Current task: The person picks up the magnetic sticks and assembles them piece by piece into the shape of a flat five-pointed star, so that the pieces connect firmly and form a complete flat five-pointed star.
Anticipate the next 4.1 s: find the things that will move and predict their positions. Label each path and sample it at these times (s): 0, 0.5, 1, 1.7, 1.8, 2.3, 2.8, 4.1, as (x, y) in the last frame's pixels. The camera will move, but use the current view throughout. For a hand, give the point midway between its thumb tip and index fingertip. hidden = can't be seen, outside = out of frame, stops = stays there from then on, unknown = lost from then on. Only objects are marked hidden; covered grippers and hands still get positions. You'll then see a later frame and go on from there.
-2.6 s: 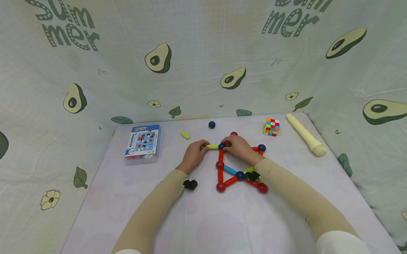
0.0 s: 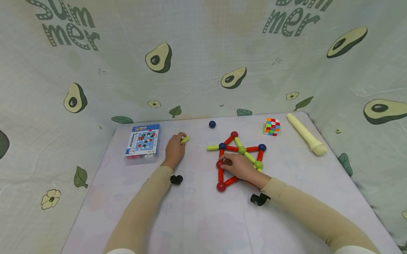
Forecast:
lime green magnetic stick: (185, 140) (195, 151) (207, 163) (210, 162) stops
left hand: (185, 141) (195, 154) (207, 165) (210, 163) (210, 162) (210, 159) (205, 140) (215, 125)

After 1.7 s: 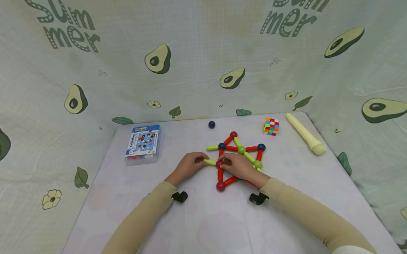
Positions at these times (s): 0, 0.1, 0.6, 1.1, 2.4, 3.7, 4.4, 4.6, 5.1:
dark blue magnetic ball: (212, 124) (212, 124) (212, 124) (212, 124) (212, 126) (201, 143) (204, 150) stops
left hand: (209, 163) (209, 162) (209, 159) (204, 140) (214, 125) (202, 144) (204, 150) stops

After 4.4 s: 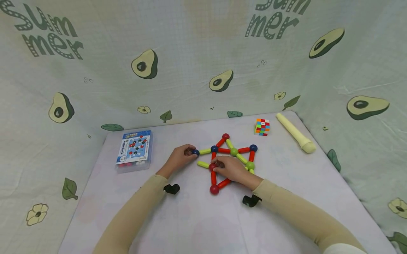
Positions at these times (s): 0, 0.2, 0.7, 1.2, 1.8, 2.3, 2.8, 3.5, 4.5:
magnetic stick and ball star frame: (232, 164) (232, 164) (232, 164) (233, 164) (233, 164) (232, 164) (221, 162) (219, 161) (216, 162)
lime green magnetic stick: (205, 152) (205, 152) (205, 152) (205, 154) (206, 154) (205, 154) (196, 153) (194, 152) (193, 153)
lime green magnetic stick: (203, 164) (203, 164) (203, 164) (204, 164) (204, 163) (204, 163) (194, 161) (192, 161) hidden
dark blue magnetic ball: (196, 153) (196, 154) (196, 155) (197, 157) (197, 158) (196, 157) (186, 156) hidden (183, 156)
left hand: (196, 153) (196, 153) (197, 155) (197, 157) (198, 158) (198, 158) (189, 156) (195, 162) (203, 167)
right hand: (213, 169) (213, 169) (213, 170) (213, 170) (213, 170) (217, 170) (230, 162) (240, 163) (235, 163)

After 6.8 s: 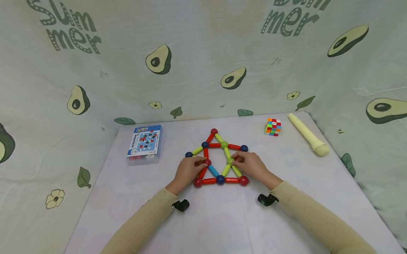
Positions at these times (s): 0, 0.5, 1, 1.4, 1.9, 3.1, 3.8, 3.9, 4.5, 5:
lime green magnetic stick: (197, 150) (198, 150) hidden hidden hidden (192, 159) (208, 178) (208, 178) (208, 178) (197, 167)
lime green magnetic stick: (201, 161) (200, 161) (199, 161) (199, 161) (199, 162) (197, 167) (220, 177) (220, 177) (220, 177) (206, 171)
dark blue magnetic ball: (189, 155) hidden hidden hidden hidden (186, 166) (215, 187) (215, 187) (215, 187) (197, 177)
left hand: (207, 164) (201, 149) (207, 146) (206, 146) (206, 147) (200, 152) (202, 172) (202, 171) (204, 171) (198, 159)
right hand: (233, 163) (237, 151) (228, 145) (227, 145) (227, 145) (245, 169) (242, 142) (242, 143) (242, 154) (241, 167)

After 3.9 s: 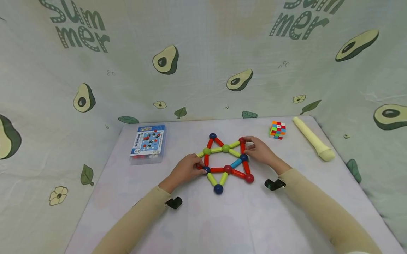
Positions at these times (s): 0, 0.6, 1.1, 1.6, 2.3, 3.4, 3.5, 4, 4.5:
lime green magnetic stick: (212, 179) (212, 179) (201, 168) (203, 159) (205, 150) hidden hidden hidden hidden
lime green magnetic stick: (224, 179) (223, 179) (210, 173) (208, 167) (202, 159) (202, 161) stops
dark blue magnetic ball: (219, 189) (218, 189) (200, 178) (197, 168) hidden hidden hidden hidden hidden
left hand: (206, 173) (208, 172) (202, 160) (204, 165) (207, 155) (211, 147) stops
right hand: (247, 146) (246, 157) (245, 169) (246, 159) (241, 153) (232, 148) stops

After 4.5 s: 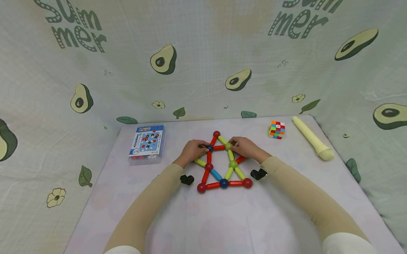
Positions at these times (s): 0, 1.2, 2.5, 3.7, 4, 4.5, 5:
left hand: (210, 148) (197, 154) (211, 171) (208, 179) (208, 174) (209, 166) (210, 165)
right hand: (231, 147) (239, 148) (235, 168) (236, 168) (236, 168) (233, 166) (231, 166)

